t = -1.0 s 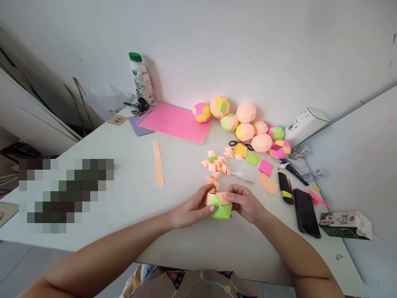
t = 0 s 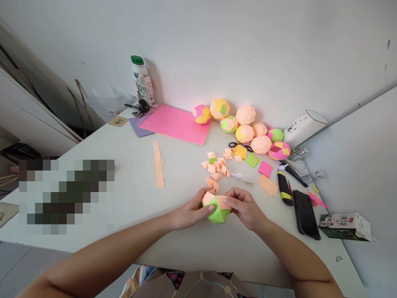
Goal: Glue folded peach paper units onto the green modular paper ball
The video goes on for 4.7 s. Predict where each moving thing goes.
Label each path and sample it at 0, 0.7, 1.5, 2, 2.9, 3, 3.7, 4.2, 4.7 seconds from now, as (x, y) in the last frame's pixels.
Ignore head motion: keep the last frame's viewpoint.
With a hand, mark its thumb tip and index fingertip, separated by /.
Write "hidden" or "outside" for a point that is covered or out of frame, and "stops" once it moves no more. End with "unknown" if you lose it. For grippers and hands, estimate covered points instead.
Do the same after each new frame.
green and peach modular paper ball: (216, 209) (215, 210) (214, 210) (215, 217) (215, 220) (215, 215) (218, 218) (217, 218) (215, 216)
left hand: (214, 205)/(217, 192) (215, 205)/(215, 194) (216, 208)/(217, 192) (214, 213)/(213, 207) (213, 213)/(205, 215) (211, 207)/(206, 212) (215, 210)/(213, 212) (217, 209)/(211, 216) (214, 203)/(209, 211)
right hand: (225, 197)/(230, 204) (223, 200)/(228, 206) (220, 203)/(223, 210) (217, 216)/(222, 219) (218, 214)/(217, 213) (221, 208)/(217, 202) (221, 207)/(216, 203) (218, 208)/(217, 205) (236, 182)/(231, 179)

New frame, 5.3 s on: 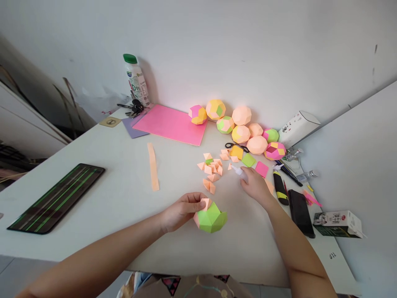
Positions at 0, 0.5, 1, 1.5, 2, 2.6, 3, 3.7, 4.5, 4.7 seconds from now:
green and peach modular paper ball: (210, 218) (211, 211) (211, 213) (211, 212) (211, 213) (212, 213) (211, 216) (211, 216) (208, 227) (208, 228)
small glue bottle with white nozzle: (241, 173) (235, 191) (235, 192) (233, 193) (233, 193) (238, 203) (231, 208) (229, 208) (237, 176) (238, 177)
folded peach paper unit: (230, 167) (218, 186) (217, 186) (214, 184) (214, 184) (216, 188) (216, 189) (217, 190) (220, 199) (220, 199)
left hand: (209, 203)/(204, 210) (203, 200)/(203, 208) (202, 200)/(204, 206) (203, 200)/(205, 206) (203, 200)/(205, 205) (205, 200)/(206, 208) (206, 201)/(206, 209) (206, 200)/(209, 206) (199, 207)/(200, 212) (199, 209)/(200, 213)
right hand: (244, 179)/(240, 169) (237, 197)/(227, 185) (235, 198)/(228, 187) (233, 199)/(232, 191) (233, 198)/(231, 191) (235, 210)/(231, 197) (229, 213)/(224, 203) (231, 211)/(225, 204) (241, 183)/(240, 179) (235, 182)/(236, 178)

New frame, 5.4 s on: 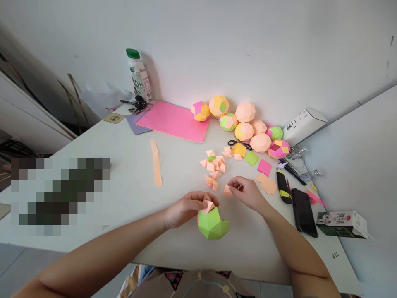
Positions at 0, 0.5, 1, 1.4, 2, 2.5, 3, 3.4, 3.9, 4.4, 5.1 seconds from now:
right hand: (231, 187)/(228, 188) (222, 198)/(220, 207) (221, 209)/(217, 206) (221, 212)/(218, 206) (219, 207)/(218, 205) (220, 207)/(216, 204) (220, 207)/(218, 208) (220, 209)/(218, 211) (219, 211)/(217, 212) (218, 213)/(217, 214) (217, 212)/(214, 201)

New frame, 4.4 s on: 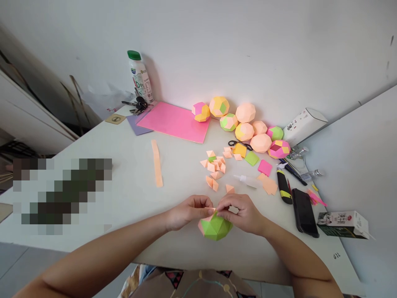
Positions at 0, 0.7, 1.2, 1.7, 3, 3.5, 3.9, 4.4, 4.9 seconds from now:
green and peach modular paper ball: (215, 225) (215, 221) (213, 217) (213, 218) (213, 221) (213, 225) (213, 223) (213, 225) (216, 222)
right hand: (218, 213)/(217, 214) (218, 212)/(215, 201) (217, 210)/(222, 215) (215, 211)/(219, 215) (214, 214)/(217, 216) (214, 220)/(217, 221) (214, 217)/(218, 219) (213, 220)/(215, 222) (217, 203)/(219, 219)

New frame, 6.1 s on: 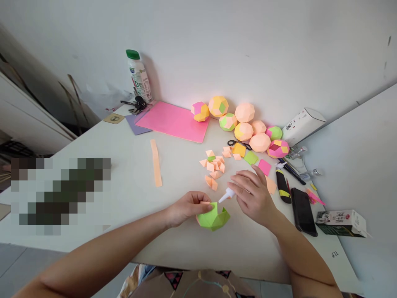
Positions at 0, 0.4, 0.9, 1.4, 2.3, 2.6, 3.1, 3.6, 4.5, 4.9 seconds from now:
green and peach modular paper ball: (213, 217) (213, 218) (213, 220) (213, 221) (213, 222) (213, 221) (216, 220) (214, 226) (216, 212) (215, 215)
small glue bottle with white nozzle: (234, 190) (230, 194) (231, 196) (230, 196) (230, 196) (234, 186) (242, 181) (239, 185) (238, 193) (236, 199)
folded peach paper unit: (229, 189) (229, 189) (229, 189) (229, 189) (229, 189) (229, 189) (229, 189) (227, 196) (222, 192) (220, 196)
left hand: (215, 205)/(208, 210) (214, 207)/(211, 210) (214, 207)/(210, 211) (214, 208)/(211, 212) (215, 210)/(211, 212) (213, 210)/(210, 213) (209, 214)/(208, 217) (215, 218)/(211, 222) (213, 208)/(212, 214) (212, 208)/(211, 214)
right hand: (240, 188)/(226, 187) (232, 193)/(222, 195) (229, 201)/(222, 202) (227, 201)/(222, 201) (228, 197)/(223, 201) (237, 186)/(227, 184) (239, 182)/(235, 178) (233, 192)/(234, 187) (224, 196)/(231, 194) (223, 202)/(228, 199)

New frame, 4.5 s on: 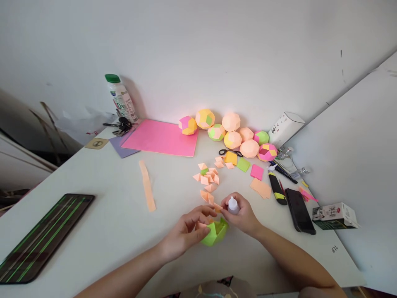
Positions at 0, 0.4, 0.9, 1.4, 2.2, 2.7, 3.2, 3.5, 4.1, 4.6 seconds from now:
small glue bottle with white nozzle: (233, 206) (232, 214) (235, 209) (240, 204) (232, 195) (229, 194) (228, 195) (228, 195) (229, 197) (234, 182)
folded peach paper unit: (217, 208) (216, 213) (216, 215) (218, 216) (219, 218) (218, 219) (217, 219) (218, 219) (218, 220) (218, 214)
left hand: (210, 228)/(210, 234) (210, 228)/(209, 234) (205, 226)/(207, 232) (205, 233)/(208, 238) (206, 232)/(207, 238) (205, 232)/(207, 237) (205, 232)/(207, 236) (205, 232)/(207, 236) (205, 233)/(208, 236) (202, 234)/(207, 235)
right hand: (221, 210)/(227, 206) (220, 217)/(225, 213) (222, 221)/(229, 211) (244, 218)/(246, 199) (228, 202)/(227, 200) (221, 204)/(222, 197) (218, 210)/(222, 203) (217, 210)/(222, 204) (216, 215)/(223, 208) (233, 181)/(228, 190)

